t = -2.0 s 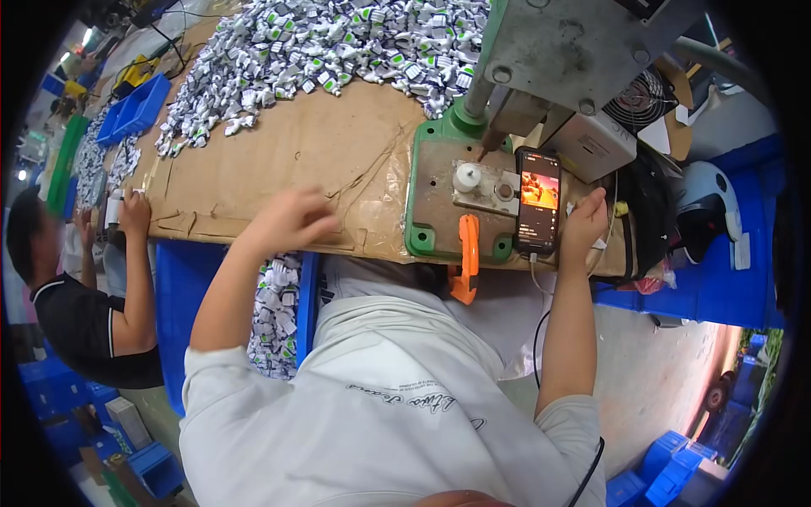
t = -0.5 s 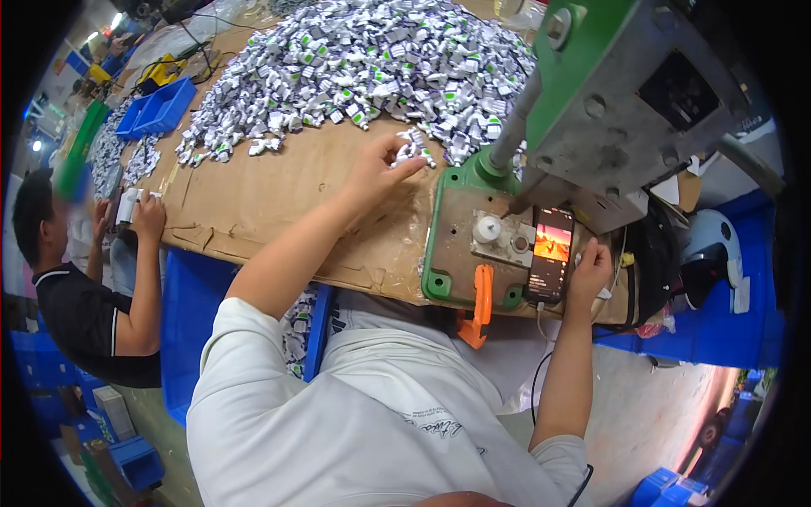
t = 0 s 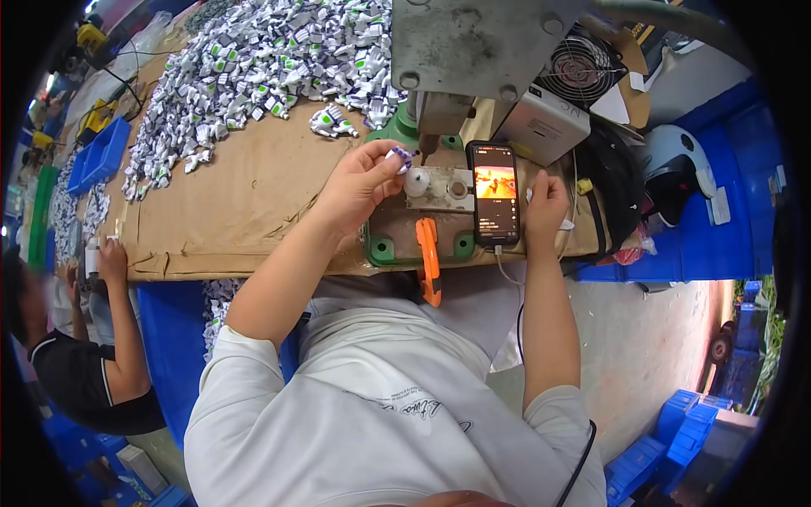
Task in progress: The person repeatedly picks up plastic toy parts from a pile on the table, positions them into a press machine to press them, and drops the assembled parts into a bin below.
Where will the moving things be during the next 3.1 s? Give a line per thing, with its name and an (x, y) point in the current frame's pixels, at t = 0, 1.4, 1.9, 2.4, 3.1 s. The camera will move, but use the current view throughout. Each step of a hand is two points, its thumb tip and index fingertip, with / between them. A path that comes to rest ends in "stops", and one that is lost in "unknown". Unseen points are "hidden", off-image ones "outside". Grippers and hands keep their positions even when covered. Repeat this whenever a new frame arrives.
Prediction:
white and purple toy part: (399, 160) (427, 172) (428, 173) (388, 209) hidden
left hand: (391, 144)/(394, 153) (428, 177)/(411, 178) (425, 179)/(411, 177) (383, 217)/(382, 206) (330, 131)/(322, 113)

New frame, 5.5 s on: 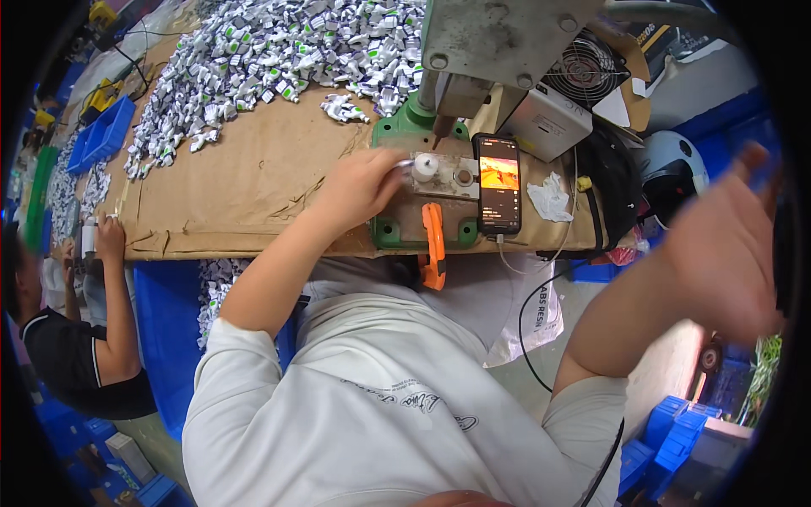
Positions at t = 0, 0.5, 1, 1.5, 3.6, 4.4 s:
white and purple toy part: hidden hidden (338, 105) (336, 131) (407, 169) hidden
left hand: (401, 173)/(403, 161) (268, 265)/(260, 268) (334, 111)/(330, 98) (335, 132)/(324, 130) (400, 177)/(395, 165) (335, 147)/(333, 133)

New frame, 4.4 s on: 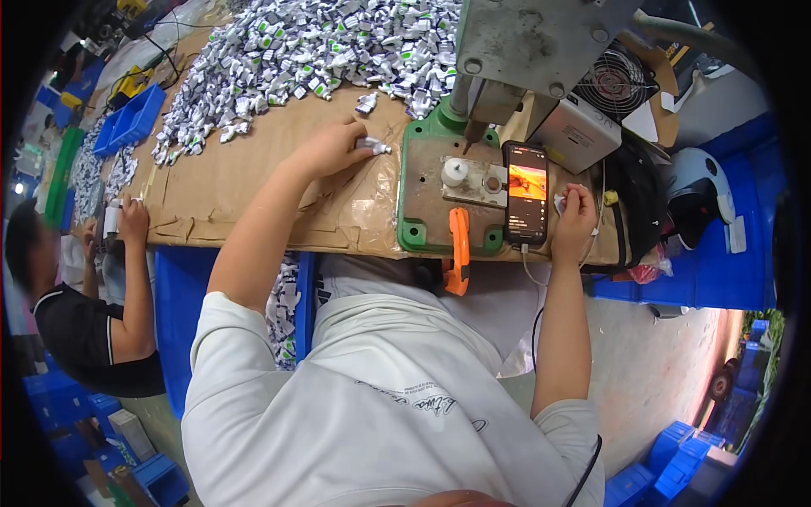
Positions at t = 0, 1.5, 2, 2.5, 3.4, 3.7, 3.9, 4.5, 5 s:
white and purple toy part: (374, 146) (465, 163) (464, 163) (342, 207) hidden hidden hidden hidden hidden
left hand: (366, 146)/(364, 132) (463, 167)/(449, 164) (460, 170)/(448, 166) (349, 217)/(346, 205) (282, 335)/(279, 319) (288, 374)/(288, 356) (290, 308)/(283, 285) (297, 339)/(297, 315) (296, 403)/(304, 382)

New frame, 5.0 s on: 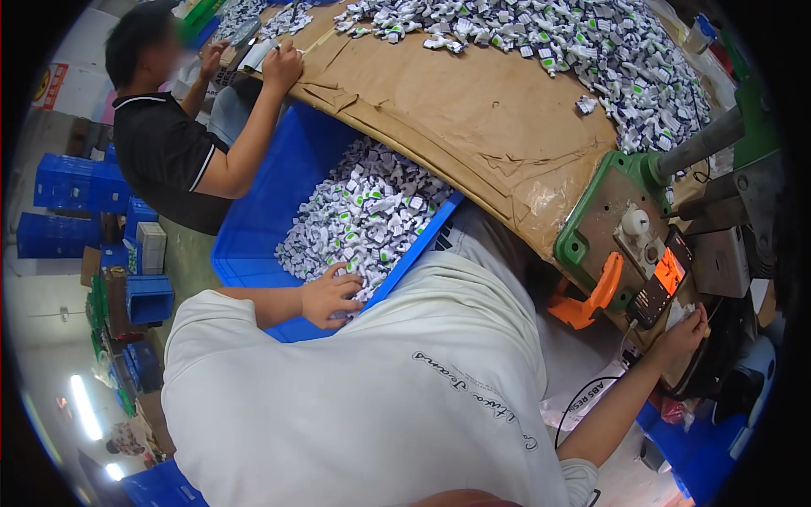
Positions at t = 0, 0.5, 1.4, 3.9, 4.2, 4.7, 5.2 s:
white and purple toy part: (587, 105) (587, 105) (584, 101) (584, 259) (423, 207) hidden hidden
white and purple toy part: hidden hidden hidden hidden hidden (544, 60) (567, 108)
left hand: (341, 319)/(363, 305) (375, 291)/(390, 272) (577, 104)/(564, 99) (563, 252)/(575, 246) (417, 218)/(424, 206) (546, 78)/(527, 63) (580, 118)/(577, 118)

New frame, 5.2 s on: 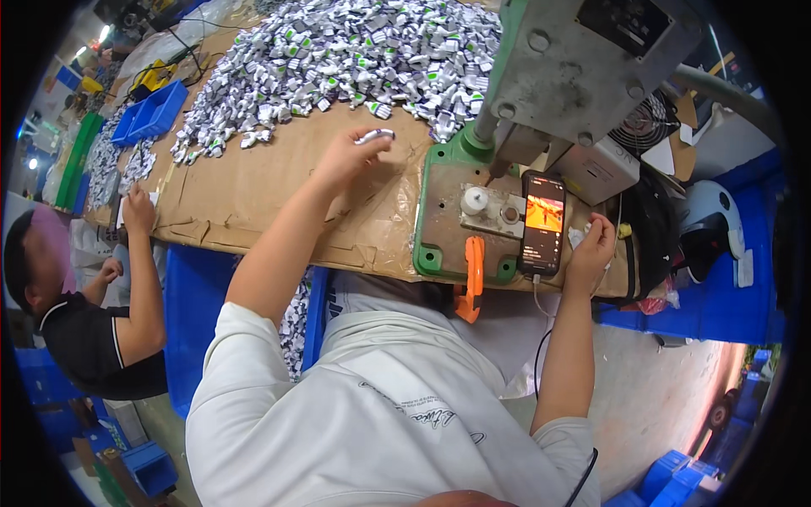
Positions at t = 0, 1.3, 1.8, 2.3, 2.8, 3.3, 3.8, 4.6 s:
white and purple toy part: (375, 136) (483, 190) (486, 193) (486, 193) (376, 272) hidden hidden hidden
white and purple toy part: (379, 110) (379, 110) (379, 110) (379, 110) (379, 110) (379, 110) (380, 109) (467, 172)
left hand: (388, 138)/(389, 138) (485, 195)/(474, 194) (484, 198)/(468, 194) (481, 199)/(472, 193) (366, 273)/(372, 261) (302, 266)/(299, 255) (371, 116)/(375, 99) (470, 174)/(473, 179)

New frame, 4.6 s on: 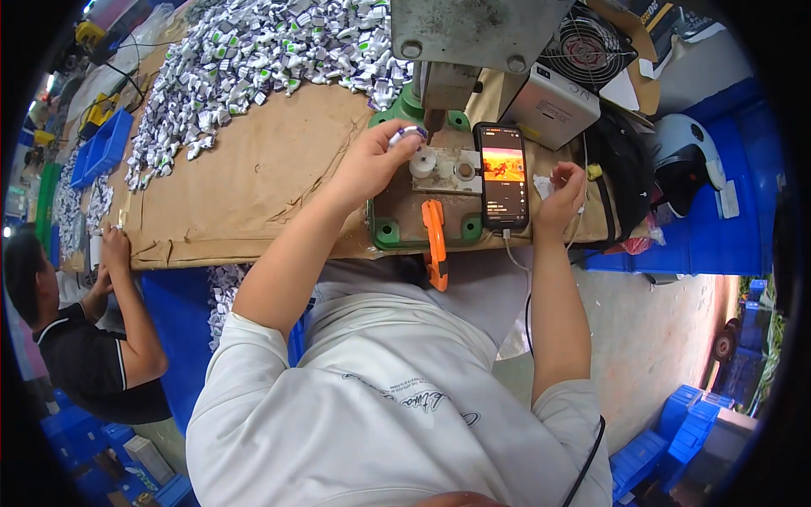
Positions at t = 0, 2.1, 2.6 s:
white and purple toy part: (409, 134) (396, 206) hidden
left hand: (415, 137)/(420, 141) (385, 215)/(387, 199) (276, 275)/(267, 267)
right hand: (578, 171)/(560, 167) (762, 206)/(758, 138) (572, 159)/(560, 158)

